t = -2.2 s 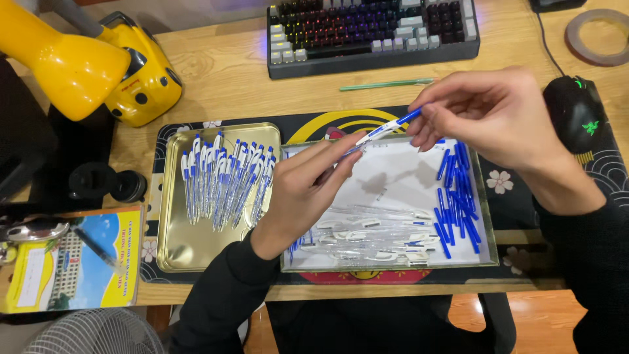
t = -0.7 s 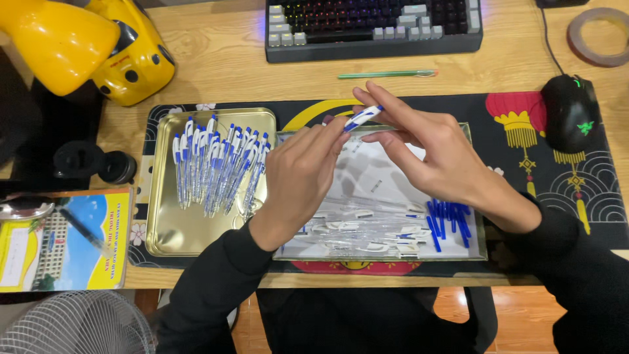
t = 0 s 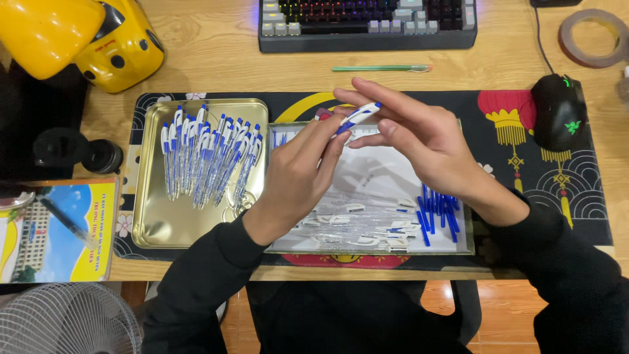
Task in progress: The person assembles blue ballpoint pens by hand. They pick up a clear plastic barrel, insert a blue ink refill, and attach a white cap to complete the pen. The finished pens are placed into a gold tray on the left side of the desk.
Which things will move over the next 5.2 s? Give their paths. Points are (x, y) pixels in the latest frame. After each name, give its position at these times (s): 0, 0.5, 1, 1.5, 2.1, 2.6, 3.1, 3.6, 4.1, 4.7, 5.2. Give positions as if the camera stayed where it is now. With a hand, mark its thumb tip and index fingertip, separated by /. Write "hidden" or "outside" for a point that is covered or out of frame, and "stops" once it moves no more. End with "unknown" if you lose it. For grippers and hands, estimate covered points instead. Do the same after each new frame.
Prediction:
clear pen with white clip: (344, 126) (321, 117) hidden hidden hidden hidden hidden hidden hidden hidden hidden
blue pen plunger: (375, 106) (348, 97) hidden hidden hidden hidden hidden hidden hidden hidden hidden
clear pen barrel with white clip: hidden hidden hidden hidden hidden (384, 178) (402, 162) (422, 136) (422, 128) (420, 98) (421, 95)
blue ink refill: hidden hidden hidden hidden hidden hidden (291, 135) (362, 170) (368, 166) (350, 161) (346, 159)
left hand: (345, 137)/(346, 116) (319, 133)/(321, 118) (220, 158)/(210, 149) (250, 154)/(253, 146) (293, 168)/(281, 171) (284, 146)/(284, 155) (288, 140)/(295, 134) (374, 184)/(357, 174) (374, 171)/(363, 168) (388, 160)/(375, 132) (379, 157)/(366, 133)
right hand: (382, 122)/(355, 83) (386, 103)/(363, 96) (366, 170)/(364, 165) (360, 192)/(375, 187) (359, 198)/(365, 193) (369, 185)/(373, 184) (393, 134)/(383, 134) (416, 96)/(417, 104) (420, 89)/(424, 95) (443, 58)/(441, 64) (443, 58)/(440, 66)

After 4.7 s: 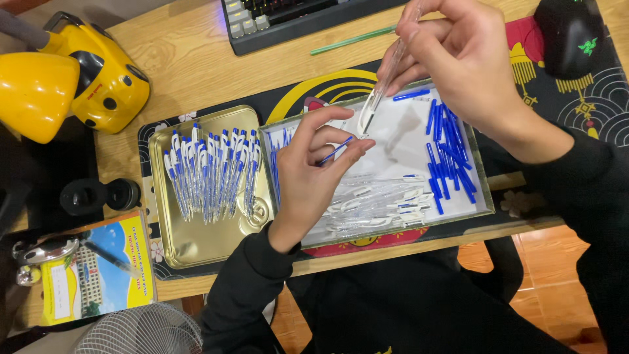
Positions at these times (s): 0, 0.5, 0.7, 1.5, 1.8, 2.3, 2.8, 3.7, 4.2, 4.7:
clear pen barrel with white clip: (387, 73) (387, 69) (382, 70) (378, 89) (368, 104) (389, 80) (396, 72) (402, 66) (408, 61) (387, 100)
blue ink refill: (332, 154) (329, 154) (324, 154) (313, 151) (315, 157) (308, 150) (308, 143) (284, 141) (293, 136) (341, 136)
left hand: (372, 144)/(351, 119) (362, 143)/(342, 123) (360, 143)/(340, 122) (353, 142)/(327, 112) (355, 152)/(325, 119) (304, 137)/(306, 123) (310, 131)/(314, 122) (263, 150)/(278, 143) (271, 148)/(285, 143) (336, 145)/(332, 120)
right hand: (400, 24)/(401, 30) (400, 24)/(401, 32) (395, 30)/(396, 35) (364, 88)/(357, 102) (358, 102)/(340, 111) (386, 62)/(366, 87) (392, 56)/(375, 80) (401, 44)/(383, 71) (405, 43)/(384, 68) (380, 84)/(363, 103)

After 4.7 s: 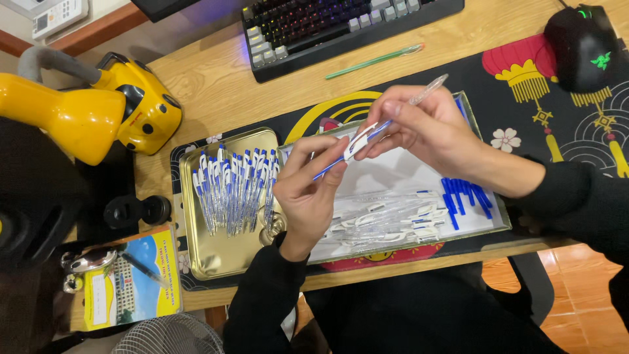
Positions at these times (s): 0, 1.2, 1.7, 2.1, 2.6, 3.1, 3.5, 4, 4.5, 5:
clear pen barrel with white clip: (393, 119) (396, 119) (397, 119) (421, 90) (418, 95) (431, 90) (437, 81) (439, 72) (443, 97) (456, 88)
blue ink refill: (350, 153) (370, 143) (397, 119) (421, 90) (418, 95) (431, 90) (437, 81) (439, 72) (443, 97) (456, 89)
blue pen plunger: hidden hidden hidden hidden hidden (423, 165) (373, 129) (361, 121) (358, 129) (362, 134)
left hand: (345, 162)/(341, 139) (349, 174)/(344, 148) (345, 167)/(352, 154) (392, 198)/(411, 190) (424, 179)/(441, 181) (406, 168)/(423, 166) (372, 141)/(381, 125) (349, 135)/(353, 110) (341, 142)/(349, 116) (344, 148)/(353, 120)
right hand: (385, 105)/(370, 122) (398, 97)/(381, 120) (397, 98)/(379, 123) (426, 63)/(402, 93) (421, 69)/(396, 94) (440, 60)/(411, 88) (449, 48)/(415, 80) (441, 46)/(421, 77) (439, 76)/(415, 99) (455, 69)/(432, 91)

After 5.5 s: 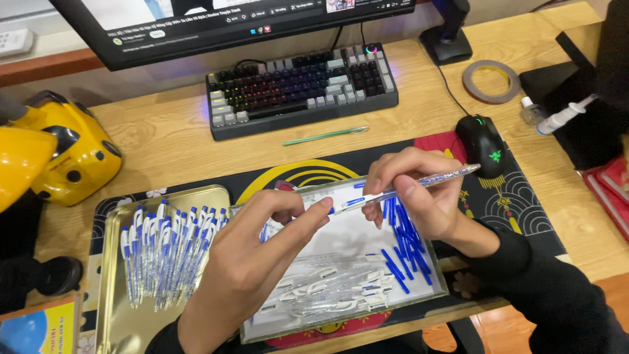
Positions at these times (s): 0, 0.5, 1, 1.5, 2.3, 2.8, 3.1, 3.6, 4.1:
clear pen barrel with white clip: (403, 189) (399, 197) (395, 183) (390, 199) (134, 287) hidden hidden hidden hidden
blue ink refill: (413, 186) (407, 194) (403, 179) (400, 194) (139, 290) hidden hidden hidden hidden
blue pen plunger: (331, 211) (336, 219) (320, 218) (321, 228) (86, 260) hidden hidden hidden hidden
clear pen barrel with white clip: hidden hidden hidden hidden hidden (301, 260) (301, 260) (307, 251) (288, 232)
left hand: (312, 220)/(324, 203) (330, 239)/(324, 207) (309, 231)/(311, 218) (326, 251)/(322, 217) (104, 267)/(124, 268) (195, 230)/(189, 216) (197, 225)/(188, 209) (244, 237)/(243, 231) (254, 255)/(247, 252)
right hand: (397, 179)/(377, 188) (381, 193)/(365, 199) (391, 175)/(373, 187) (383, 197)/(360, 204) (325, 207)/(309, 210) (326, 242)/(336, 237) (329, 256)/(344, 245) (331, 253)/(336, 246) (329, 226)/(323, 221)

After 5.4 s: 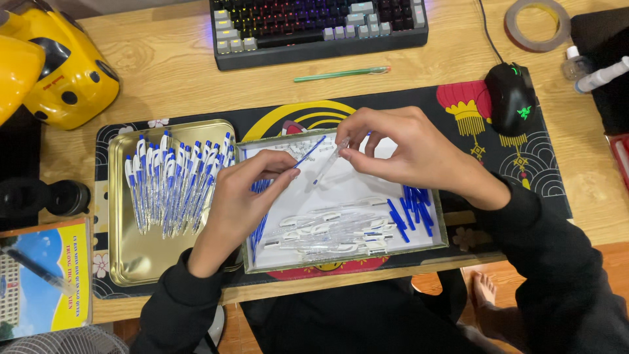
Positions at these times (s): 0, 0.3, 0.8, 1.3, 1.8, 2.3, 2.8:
clear pen barrel with white clip: (329, 162) (334, 159) (363, 146) (379, 120) (339, 159) (337, 163) (370, 174)
blue ink refill: (300, 161) (302, 164) (300, 165) (294, 162) (282, 172) (282, 177) (327, 198)
left hand: (293, 173)/(297, 162) (294, 173)/(298, 167) (301, 178)/(299, 170) (295, 167)/(294, 166) (291, 169)/(287, 172) (287, 173)/(298, 184) (348, 209)/(352, 190)
right hand: (345, 152)/(335, 139) (345, 147)/(339, 137) (371, 112)/(367, 104) (412, 73)/(407, 66) (335, 157)/(326, 147) (335, 158)/(339, 161) (333, 141)/(326, 131)

